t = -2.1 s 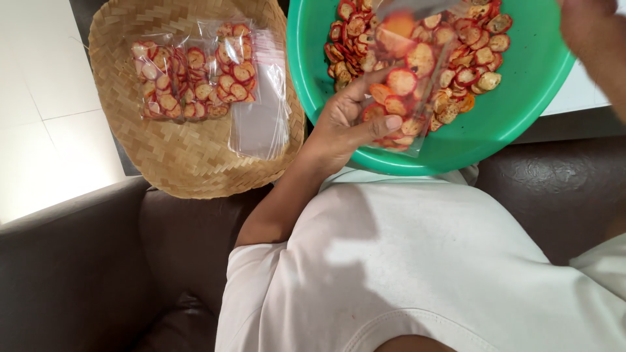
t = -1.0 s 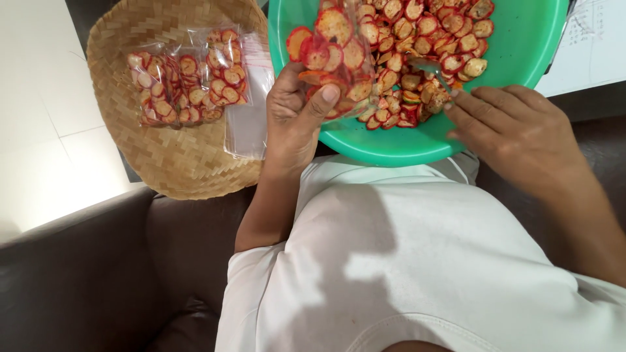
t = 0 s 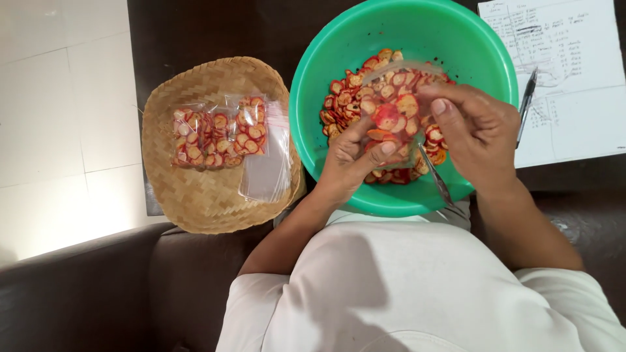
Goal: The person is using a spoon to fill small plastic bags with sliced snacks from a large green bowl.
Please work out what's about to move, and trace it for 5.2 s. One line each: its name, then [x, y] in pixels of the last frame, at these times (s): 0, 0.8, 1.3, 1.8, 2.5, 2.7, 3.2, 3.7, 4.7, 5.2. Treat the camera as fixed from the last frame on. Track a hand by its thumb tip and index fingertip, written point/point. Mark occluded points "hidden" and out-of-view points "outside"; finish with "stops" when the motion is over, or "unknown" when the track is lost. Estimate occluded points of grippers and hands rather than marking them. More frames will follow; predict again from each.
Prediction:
clear plastic bag filled with sliced snacks: [395, 112] [401, 115] [397, 127] [399, 123] [413, 131] [418, 131] [423, 126] [411, 131] [397, 134] [390, 133]
left hand: [391, 145]/[391, 124] [380, 134]/[388, 95] [367, 102]/[386, 90] [372, 98]/[388, 81] [407, 122]/[420, 121] [411, 128]/[420, 107] [408, 128]/[422, 108] [391, 123]/[404, 107] [370, 113]/[392, 102] [367, 115]/[389, 98]
right hand: [438, 101]/[426, 92] [441, 95]/[444, 101] [439, 100]/[442, 107] [445, 97]/[451, 97] [426, 111]/[413, 103] [430, 100]/[416, 93] [540, 49]/[521, 43] [595, 49]/[601, 47] [604, 72]/[609, 54] [424, 108]/[417, 106]

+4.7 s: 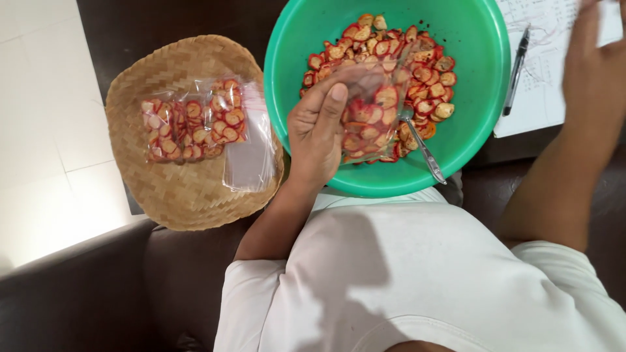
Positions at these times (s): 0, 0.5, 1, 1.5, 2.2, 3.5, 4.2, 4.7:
clear plastic bag filled with sliced snacks: [372, 110] [365, 109] [371, 118] [376, 125] [367, 113] [347, 75] [349, 63] [393, 77]
left hand: [340, 87]/[364, 73] [337, 90]/[360, 68] [343, 101]/[362, 72] [333, 112]/[340, 113] [351, 101]/[341, 89] [349, 114]/[335, 42] [285, 101]/[334, 53] [366, 130]/[363, 89]
right hand: [596, 19]/outside [401, 77]/[392, 75] [406, 81]/[408, 72] [434, 90]/[417, 95] [391, 95]/[394, 80] [384, 93]/[378, 73] [352, 156]/[354, 60] [411, 78]/[407, 72]

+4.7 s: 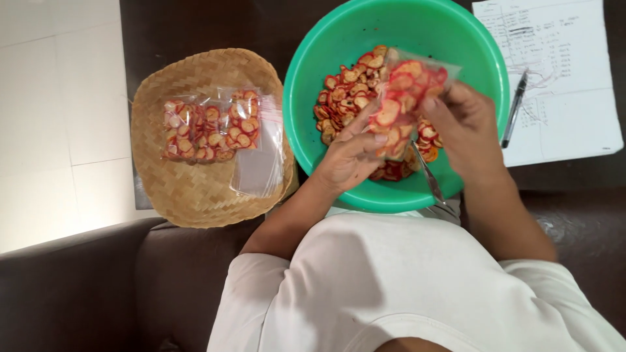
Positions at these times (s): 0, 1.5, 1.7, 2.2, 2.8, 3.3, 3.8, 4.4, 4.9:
clear plastic bag filled with sliced snacks: [406, 101] [370, 102] [367, 107] [369, 121] [362, 101] [352, 88] [350, 89] [355, 100] [385, 108]
left hand: [376, 147]/[376, 110] [375, 122]/[367, 107] [358, 113]/[360, 115] [357, 111]/[365, 115] [359, 108]/[355, 79] [324, 97]/[358, 81] [328, 100]/[350, 73] [342, 111]/[355, 78] [376, 136]/[376, 98]
right hand: [423, 101]/[420, 97] [382, 129]/[384, 119] [383, 133]/[386, 128] [382, 146]/[381, 142] [393, 119]/[396, 99] [352, 181]/[345, 109] [352, 179]/[347, 103] [355, 176]/[356, 96] [412, 104]/[418, 70]

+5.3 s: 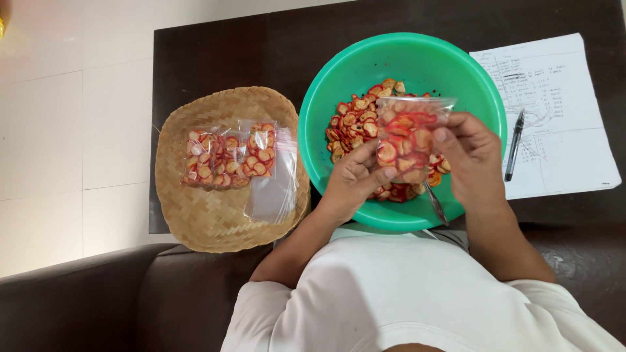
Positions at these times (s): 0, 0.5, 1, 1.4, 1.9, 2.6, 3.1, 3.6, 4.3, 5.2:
clear plastic bag filled with sliced snacks: [408, 139] [392, 140] [379, 129] [383, 128] [387, 133] [386, 131] [388, 131] [383, 124] [409, 126] [402, 129]
left hand: [390, 172]/[386, 141] [387, 169]/[379, 129] [364, 159]/[365, 121] [354, 155]/[367, 115] [353, 156]/[373, 116] [354, 159]/[371, 116] [377, 162]/[370, 117] [375, 157]/[373, 122] [396, 165]/[394, 144] [398, 166]/[394, 132]
right hand: [441, 129]/[437, 123] [410, 143]/[421, 120] [371, 202]/[382, 126] [365, 218]/[375, 138] [368, 224]/[377, 141] [367, 230]/[372, 147] [396, 210]/[410, 119] [430, 150]/[439, 101] [422, 135]/[428, 124] [416, 138]/[428, 131]

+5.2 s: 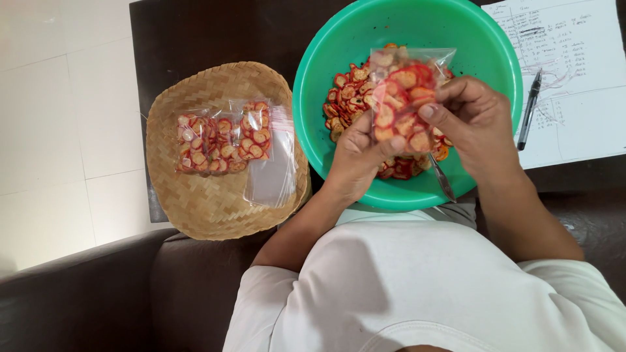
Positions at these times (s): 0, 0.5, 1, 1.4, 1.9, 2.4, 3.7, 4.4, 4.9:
clear plastic bag filled with sliced snacks: [407, 100] [415, 105] [387, 88] [384, 81] [390, 90] [373, 79] [415, 136] [347, 115] [239, 120]
left hand: [402, 142]/[397, 104] [402, 138]/[401, 109] [392, 123]/[381, 101] [389, 123]/[374, 98] [389, 135]/[382, 108] [378, 116]/[370, 85] [407, 156]/[411, 122] [338, 135]/[333, 122] [225, 130]/[212, 106]
right hand: [422, 109]/[436, 101] [423, 94]/[433, 87] [407, 115]/[413, 94] [397, 126]/[405, 103] [407, 125]/[416, 109] [378, 166]/[389, 89] [417, 109]/[418, 97] [456, 87]/[464, 69] [423, 107]/[422, 98]

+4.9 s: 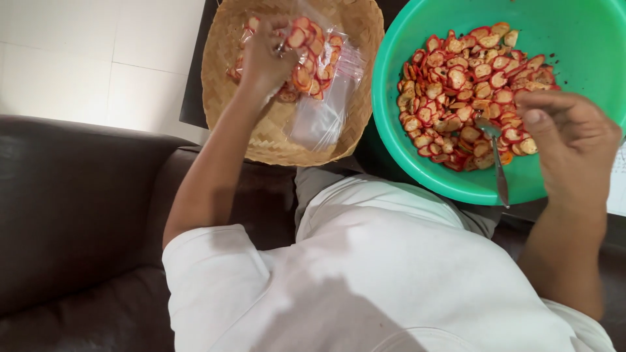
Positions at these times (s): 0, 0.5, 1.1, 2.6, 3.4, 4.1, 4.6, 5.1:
empty clear plastic bag: hidden hidden [340, 103] [457, 137] [514, 61] [504, 43] [495, 27] [526, 44]
left hand: [293, 58]/[291, 27] [351, 122]/[332, 106] [328, 112]/[331, 112] [465, 116]/[478, 112] [526, 56]/[528, 36] [531, 90]/[552, 67] [475, 31]/[508, 1] [518, 63]/[535, 23]
right hand: [525, 106]/[527, 96] [509, 117]/[509, 108] [501, 123]/[499, 116] [521, 112]/[520, 109] [580, 119]/[585, 109] [574, 117]/[562, 92] [467, 145]/[482, 99] [444, 169]/[489, 88]

